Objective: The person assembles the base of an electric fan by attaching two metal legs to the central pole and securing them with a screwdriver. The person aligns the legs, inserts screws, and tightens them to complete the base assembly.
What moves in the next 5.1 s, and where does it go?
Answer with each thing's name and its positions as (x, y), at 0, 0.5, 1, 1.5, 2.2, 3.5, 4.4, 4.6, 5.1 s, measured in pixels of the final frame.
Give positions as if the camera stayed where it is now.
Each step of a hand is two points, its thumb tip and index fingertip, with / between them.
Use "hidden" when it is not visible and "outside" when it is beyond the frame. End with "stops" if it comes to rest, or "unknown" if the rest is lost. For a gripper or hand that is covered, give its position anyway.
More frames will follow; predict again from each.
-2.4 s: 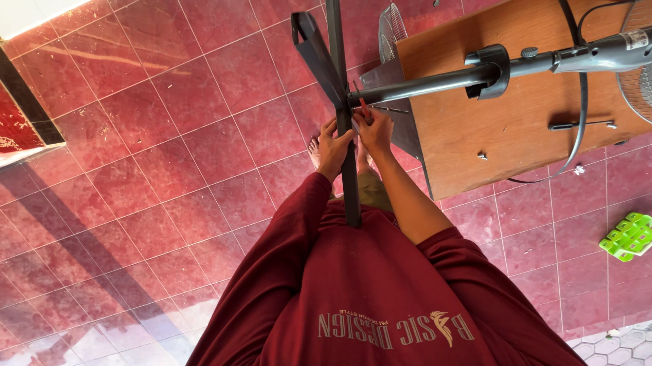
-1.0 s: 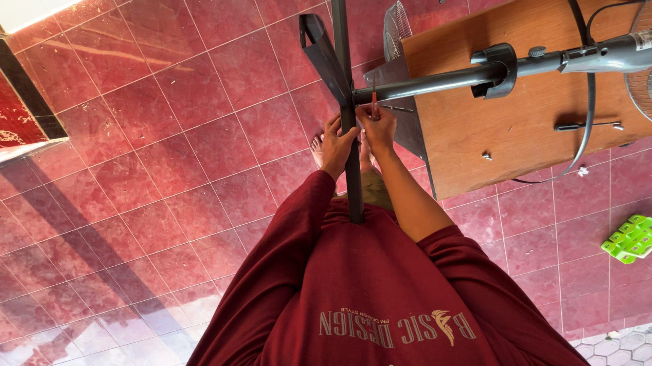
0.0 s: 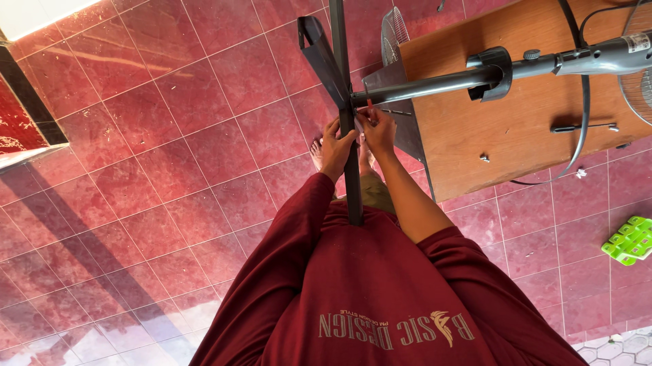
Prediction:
red and clear screwdriver: (370, 108) (367, 108) (364, 109) (388, 123) (387, 120) (391, 110) (393, 110) (391, 111) (389, 116)
right hand: (359, 114)/(361, 112) (357, 115)/(360, 113) (355, 111)/(360, 119) (389, 128)/(392, 120) (385, 127)/(387, 118) (422, 98)/(417, 106) (417, 102)/(416, 105) (415, 102)/(414, 101) (406, 106)/(412, 109)

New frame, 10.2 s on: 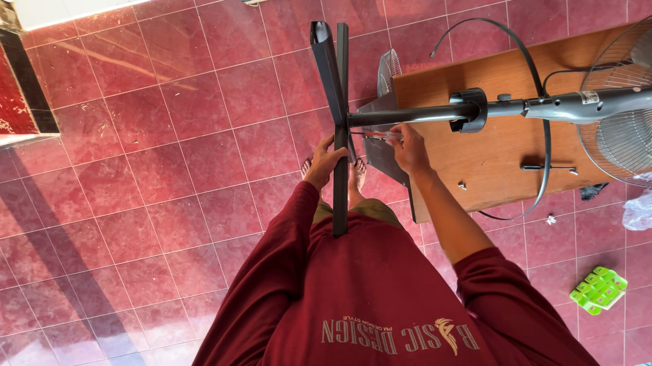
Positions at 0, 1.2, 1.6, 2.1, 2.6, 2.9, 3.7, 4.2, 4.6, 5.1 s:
red and clear screwdriver: (379, 135) (375, 133) (378, 133) (378, 132) (380, 133) (379, 134) (428, 162) (462, 192) (457, 193) (452, 194)
left hand: (345, 152)/(342, 134) (346, 154)/(340, 136) (345, 152)/(343, 134) (347, 154)/(342, 136) (350, 154)/(340, 134) (351, 154)/(342, 135) (350, 152)/(346, 142) (349, 155)/(343, 146) stops
right hand: (388, 140)/(395, 130) (391, 124)/(393, 130) (394, 131)/(396, 126) (390, 130)/(392, 127) (392, 132)/(394, 129) (392, 132)/(393, 130) (447, 144)/(439, 145) (452, 185)/(464, 181) (454, 181)/(463, 184) (452, 179)/(463, 184)

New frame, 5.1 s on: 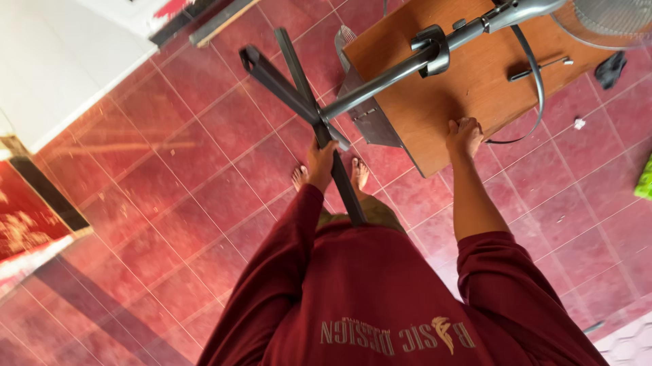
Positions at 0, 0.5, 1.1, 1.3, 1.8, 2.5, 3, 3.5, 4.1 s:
red and clear screwdriver: (453, 136) (448, 139) (439, 130) (439, 130) (404, 88) (394, 41) (355, 46) (327, 28) (370, 83)
left hand: (335, 143)/(329, 136) (334, 144)/(331, 138) (312, 154)/(309, 140) (301, 148)/(301, 135) (270, 63)/(274, 55) (340, 6)/outside outside/(355, 6) (386, 10)/(390, 19) outside/(529, 5)
right hand: (448, 122)/(461, 121) (435, 125)/(446, 126) (425, 121)/(434, 123) (429, 119)/(436, 120) (397, 73)/(403, 76) (383, 16)/(388, 22) (369, 22)/(372, 24) (340, 17)/(345, 24) (379, 83)/(375, 87)

